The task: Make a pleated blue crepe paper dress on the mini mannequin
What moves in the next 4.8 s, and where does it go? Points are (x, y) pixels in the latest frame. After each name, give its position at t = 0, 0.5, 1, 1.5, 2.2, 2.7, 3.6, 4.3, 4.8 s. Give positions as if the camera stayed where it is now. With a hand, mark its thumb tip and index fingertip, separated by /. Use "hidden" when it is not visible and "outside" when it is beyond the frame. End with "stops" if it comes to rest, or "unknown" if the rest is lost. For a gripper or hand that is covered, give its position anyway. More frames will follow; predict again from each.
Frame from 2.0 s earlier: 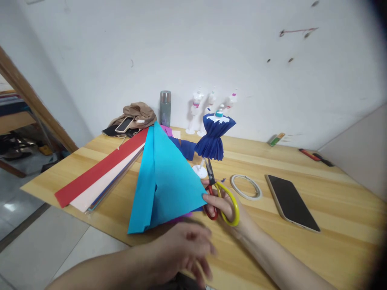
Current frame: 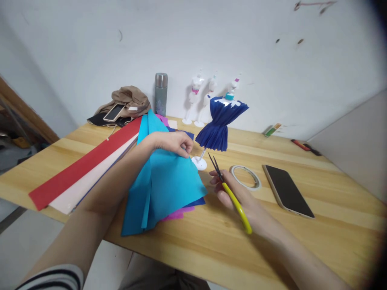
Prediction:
scissors with yellow and red handles: hidden (212, 195) (209, 193) (209, 191) (207, 194) (205, 193) (206, 191) (207, 190) (217, 186)

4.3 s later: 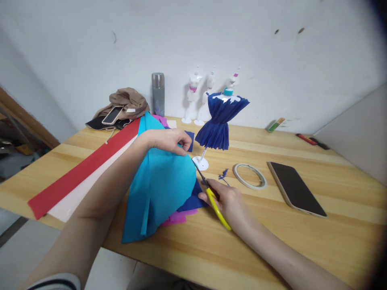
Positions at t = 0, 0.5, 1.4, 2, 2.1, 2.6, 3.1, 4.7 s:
turquoise crepe paper sheet: (161, 179) (160, 178) (164, 183) (164, 188) (164, 188) (164, 188) (164, 188) (162, 182)
scissors with yellow and red handles: (209, 192) (220, 187) (216, 193) (206, 200) (206, 200) (204, 202) (204, 201) (219, 191)
left hand: (184, 155)/(181, 154) (185, 157)/(184, 157) (199, 170)/(195, 171) (220, 163)/(210, 169) (224, 167)/(213, 172) (240, 177)/(233, 179) (227, 173)/(226, 181) (182, 165)/(182, 166)
right hand: (197, 190)/(201, 193) (211, 187)/(215, 185) (219, 188)/(215, 183) (211, 200)/(204, 192) (209, 200)/(203, 193) (209, 200)/(205, 193) (208, 200)/(204, 195) (199, 189)/(206, 185)

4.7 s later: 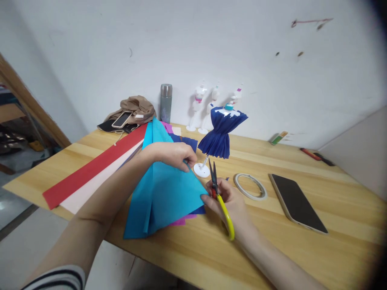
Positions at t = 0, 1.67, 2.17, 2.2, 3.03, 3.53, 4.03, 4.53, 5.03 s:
left hand: (185, 170)/(185, 171) (187, 170)/(195, 172) (186, 169)/(194, 172) (185, 169)/(194, 171) (195, 182)/(189, 185) (196, 181)/(189, 183) (191, 177)/(189, 179) (187, 176)/(188, 179) (189, 174)/(183, 175)

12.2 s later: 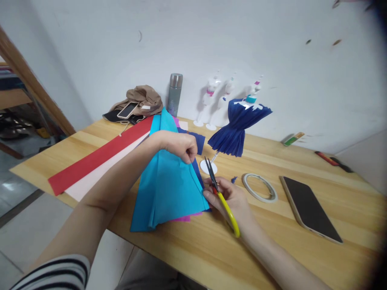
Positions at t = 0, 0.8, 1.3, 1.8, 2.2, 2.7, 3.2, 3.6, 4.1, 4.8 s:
scissors with yellow and red handles: (220, 194) (213, 185) (211, 186) (211, 185) (211, 183) (210, 183) (211, 183) stops
left hand: (187, 163)/(188, 165) (185, 161)/(184, 164) (185, 161)/(185, 165) (185, 162)/(183, 164) (185, 164)/(184, 165) (190, 166)/(185, 166) (190, 175)/(192, 177) (189, 172)/(187, 174) (187, 171)/(185, 172) (196, 178)/(189, 178)
right hand: (199, 194)/(203, 186) (195, 186)/(197, 178) (193, 189)/(194, 179) (193, 185)/(196, 179) stops

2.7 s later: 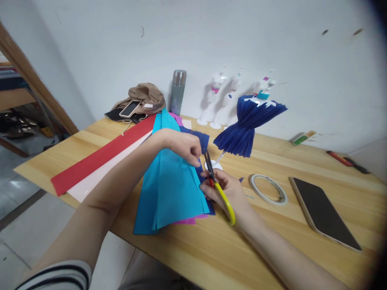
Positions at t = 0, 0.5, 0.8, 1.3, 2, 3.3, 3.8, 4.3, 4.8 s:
scissors with yellow and red handles: (216, 185) (217, 185) (218, 186) (217, 185) (220, 185) (223, 186) (238, 188) (241, 182) (222, 182)
left hand: (195, 166)/(189, 167) (194, 176)/(197, 178) (194, 173)/(192, 175) (191, 172)/(190, 173) (201, 180)/(194, 179) (192, 160)/(190, 162) (195, 161)/(192, 163) (196, 160)/(194, 163) (195, 158)/(196, 160)

